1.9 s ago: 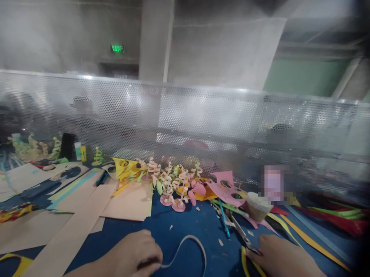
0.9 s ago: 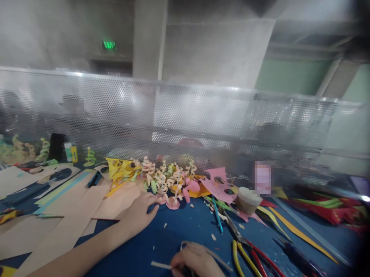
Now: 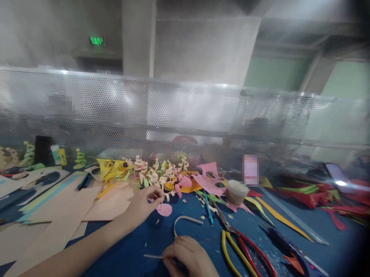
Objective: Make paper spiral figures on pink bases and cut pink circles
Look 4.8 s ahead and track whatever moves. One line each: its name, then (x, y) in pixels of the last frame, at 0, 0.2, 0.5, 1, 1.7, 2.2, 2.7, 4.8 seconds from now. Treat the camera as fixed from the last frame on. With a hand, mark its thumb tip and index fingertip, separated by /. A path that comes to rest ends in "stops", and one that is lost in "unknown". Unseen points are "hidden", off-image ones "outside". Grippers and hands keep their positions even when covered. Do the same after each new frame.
pink round base with upright stick: (164, 206) (166, 219) (168, 229) (167, 231) (166, 231) (167, 230) (165, 230) (162, 234)
long thin peach paper strip: (176, 225) (180, 221) (180, 228) (178, 229) (177, 241) stops
dark blue hot glue gun: (284, 245) (284, 245) (284, 245) (284, 245) (286, 246) (287, 247) (265, 223) (189, 240)
left hand: (162, 199)/(164, 199) (163, 212)/(164, 205) (170, 219)/(170, 222) (169, 221)/(171, 219) (169, 220)/(168, 227) (167, 217)/(169, 225) (165, 213)/(169, 220) (164, 211)/(166, 223)
right hand: (170, 253)/(164, 259) (185, 224)/(180, 224) (182, 219)/(181, 225) (177, 222)/(176, 225) (255, 231)/(261, 241) (290, 258)/outside (261, 233)/(261, 238) (188, 255)/(187, 236)

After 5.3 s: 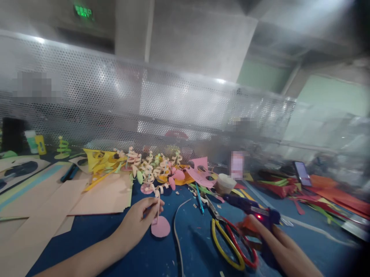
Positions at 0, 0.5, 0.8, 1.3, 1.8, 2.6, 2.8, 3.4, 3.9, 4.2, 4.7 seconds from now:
pink round base with upright stick: (160, 222) (161, 219) (158, 217) (156, 216) (154, 221) (155, 219) (154, 220) (153, 222) (158, 216) (158, 216) (153, 217)
long thin peach paper strip: (176, 231) (176, 231) (176, 237) (196, 237) (194, 239) (204, 250) (162, 201) (161, 202) (187, 236) (192, 245) (136, 222)
dark blue hot glue gun: (257, 213) (254, 232) stops
left hand: (160, 205)/(164, 207) (162, 208)/(166, 208) (160, 206)/(163, 206) (160, 205)/(162, 203) (160, 207)/(159, 194) (159, 206)/(161, 197) (159, 207)/(162, 200) (160, 208)/(161, 208) (159, 209)/(160, 211) (158, 211)/(161, 210) (161, 220)/(165, 220)
right hand: (248, 220)/(240, 226) (233, 219)/(251, 238) (175, 200)/(183, 208) (166, 198)/(163, 205) (166, 199)/(164, 202) (161, 201)/(162, 200) (160, 201)/(162, 200) (159, 203)/(161, 202) (184, 206)/(184, 202) (185, 226)/(172, 226) (156, 203)/(151, 207)

